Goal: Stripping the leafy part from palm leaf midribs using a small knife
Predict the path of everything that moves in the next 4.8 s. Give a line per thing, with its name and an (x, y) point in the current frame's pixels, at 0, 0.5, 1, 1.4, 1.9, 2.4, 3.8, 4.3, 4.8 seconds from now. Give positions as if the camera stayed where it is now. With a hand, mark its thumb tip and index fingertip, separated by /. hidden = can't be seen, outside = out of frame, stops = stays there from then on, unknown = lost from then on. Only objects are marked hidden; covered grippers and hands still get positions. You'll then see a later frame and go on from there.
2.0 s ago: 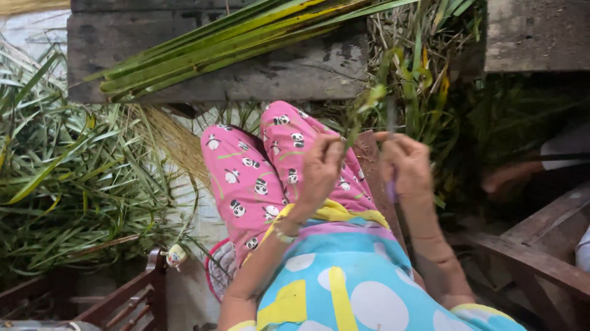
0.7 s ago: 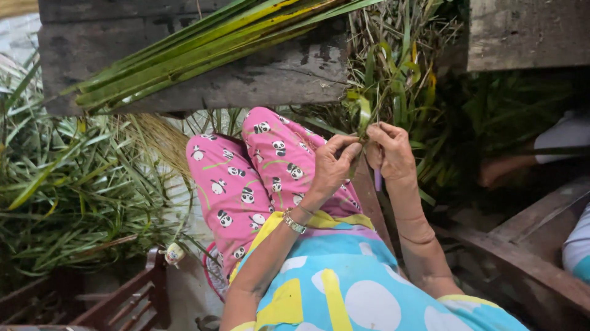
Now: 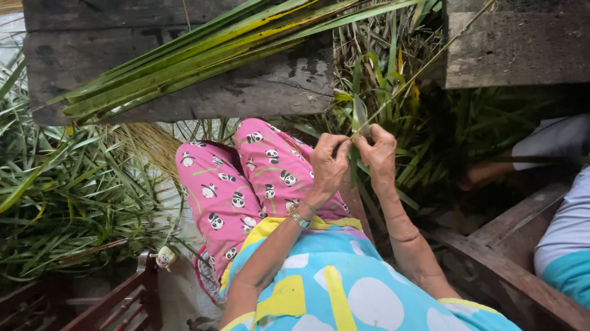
small knife with purple handle: (360, 129) (395, 149) (337, 171) (332, 162) (326, 161) (349, 144) (361, 132) (380, 136) (338, 153)
thin palm leaf midrib: (415, 78) (356, 63) (379, 85) (356, 95) (355, 98) (354, 112) (283, 159) (160, 118) (382, 103)
left hand: (349, 140)/(351, 141) (336, 138)/(341, 140) (326, 161)/(330, 165) (312, 171)/(316, 180) (302, 174)/(305, 182) (260, 200)/(262, 205) (204, 211)/(211, 214) (153, 186)/(155, 182) (316, 146)/(318, 141)
right hand: (359, 138)/(361, 141) (388, 149)/(398, 142) (330, 174)/(328, 154) (323, 161)/(319, 149) (319, 164)/(316, 155) (346, 127)/(341, 118) (359, 118)/(351, 111) (373, 125)/(371, 121) (326, 150)/(325, 125)

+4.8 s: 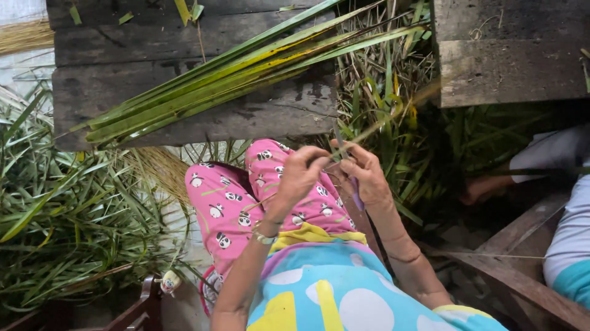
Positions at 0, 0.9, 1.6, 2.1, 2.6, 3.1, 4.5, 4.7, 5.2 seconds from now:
small knife with purple handle: (348, 166) (403, 130) (343, 181) (345, 181) (350, 176) (352, 169) (364, 146) (361, 146) (383, 138)
thin palm leaf midrib: (387, 120) (428, 98) (419, 89) (414, 89) (392, 90) (388, 94) (320, 163) (307, 169) (271, 193)
left hand: (326, 161)/(329, 156) (317, 178)/(322, 177) (334, 168)/(336, 171) (337, 167)/(335, 173) (340, 169)/(336, 175) (320, 179)/(319, 184) (220, 244)/(221, 248) (209, 246)/(208, 254) (161, 269)/(161, 275)
right hand: (337, 164)/(335, 141) (397, 121)/(395, 112) (336, 187)/(333, 166) (339, 186)/(338, 165) (343, 172)/(340, 161) (350, 157)/(343, 147) (362, 131)/(355, 126) (360, 131)/(353, 126) (384, 120)/(378, 117)

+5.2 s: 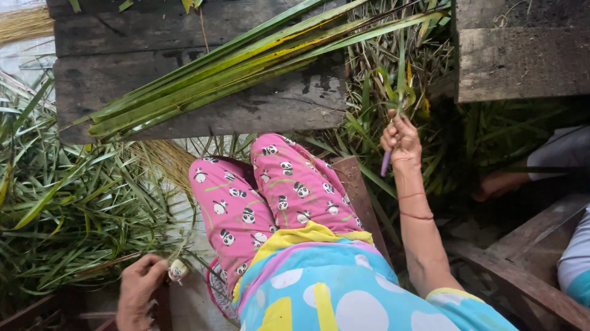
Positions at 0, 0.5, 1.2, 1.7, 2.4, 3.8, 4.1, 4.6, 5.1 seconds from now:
small knife with purple handle: (394, 134) (412, 151) (418, 151) (351, 172) (379, 160) (347, 168) (355, 165) (379, 148) (414, 142)
thin palm leaf midrib: (277, 188) (191, 134) (344, 97) (395, 95) (399, 106) (376, 124) (365, 134) (343, 155) (186, 166)
left hand: (166, 264)/(167, 270) (187, 220)/(185, 224) (310, 161)/(312, 161) (340, 167)/(342, 170) (329, 189)/(330, 196) (310, 190)/(312, 195) (299, 198)/(302, 202) (259, 219)/(261, 223) (179, 227)/(183, 226)
right hand: (395, 115)/(390, 112) (389, 137)/(407, 136) (395, 158)/(415, 135) (346, 177)/(342, 157) (367, 154)/(364, 143) (337, 172)/(336, 163) (347, 160)/(343, 149) (375, 134)/(370, 125) (418, 117)/(414, 113)

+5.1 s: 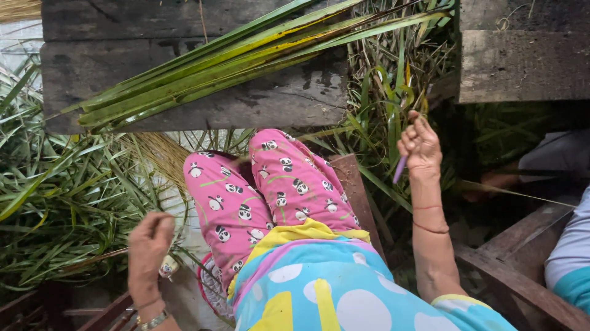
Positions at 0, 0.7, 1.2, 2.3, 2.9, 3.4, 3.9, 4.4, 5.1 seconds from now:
small knife with purple handle: (411, 143) (329, 172) (353, 155) (372, 159) (368, 157) (336, 177) (367, 161) (371, 170) (372, 177)
thin palm leaf midrib: (180, 161) (239, 147) (333, 160) (308, 174) (318, 175) (319, 176) (307, 192) (189, 177) (109, 231)
left hand: (172, 223)/(176, 222) (311, 146)/(301, 145) (332, 170)/(332, 160) (317, 168)/(320, 170) (318, 178)/(319, 183) (326, 172)/(327, 177) (314, 189)/(318, 192) (213, 173)/(215, 178) (81, 257)/(106, 235)
right hand: (416, 118)/(412, 113) (326, 180)/(323, 159) (349, 156)/(350, 147) (367, 157)/(363, 141) (367, 147)/(360, 137) (334, 177)/(330, 161) (366, 147)/(357, 139) (368, 176)/(360, 159) (364, 181)/(358, 168)

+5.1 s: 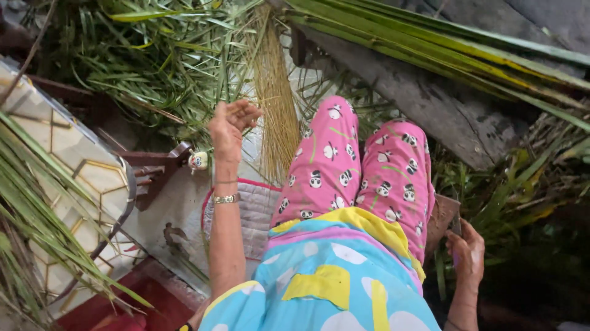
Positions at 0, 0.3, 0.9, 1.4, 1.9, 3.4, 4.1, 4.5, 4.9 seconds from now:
small knife with purple handle: (458, 235) (458, 224) (464, 228) (455, 227) (463, 236) (471, 231) (464, 226) stops
thin palm leaf midrib: (254, 101) (244, 109) hidden hidden hidden hidden hidden hidden hidden
long green palm leaf: hidden hidden hidden hidden (454, 68) (454, 76) (459, 85) (465, 89) (463, 92)
left hand: (221, 103)/(248, 102) (245, 118)/(246, 110) (274, 127)/(266, 119) (357, 43)/(364, 33) (359, 25)/(359, 22) (370, 47)/(373, 44) (373, 71)/(372, 59) (383, 72)/(384, 57) (382, 79)/(383, 64)
right hand: (449, 233)/(450, 219) (448, 226)/(454, 213) (454, 229)/(454, 224) (446, 230)/(453, 214) (455, 237)/(454, 229) (466, 227)/(465, 225) (461, 224)/(459, 215) (460, 224)/(460, 216) (458, 221)/(459, 213)

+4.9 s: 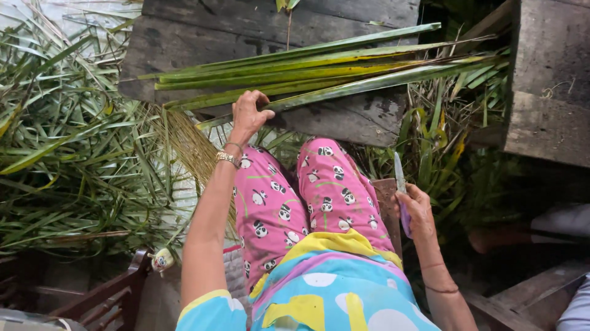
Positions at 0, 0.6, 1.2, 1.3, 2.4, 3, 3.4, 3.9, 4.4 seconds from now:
small knife with purple handle: (402, 193) (396, 193) (403, 187) (403, 186) (398, 189) (397, 188) (397, 188) (401, 179) (417, 174)
long green palm leaf: (341, 91) (346, 91) (337, 91) (335, 91) (333, 94) (313, 87) (277, 71) (341, 86) (482, 152)
left hand: (274, 114)/(267, 102) (276, 110)/(270, 102) (273, 112)/(269, 103) (273, 112)/(268, 102) (269, 106)/(271, 103) (269, 94)/(269, 92) (252, 77)/(253, 79) (310, 99)/(314, 97) (379, 176)/(378, 173)
right hand: (397, 194)/(395, 186) (392, 193)/(390, 186) (396, 184)/(398, 182) (397, 185)/(399, 182) (392, 187)/(390, 184) (392, 185)/(390, 181) (392, 186)/(389, 182) (398, 182)/(396, 180) (412, 175)/(412, 174)

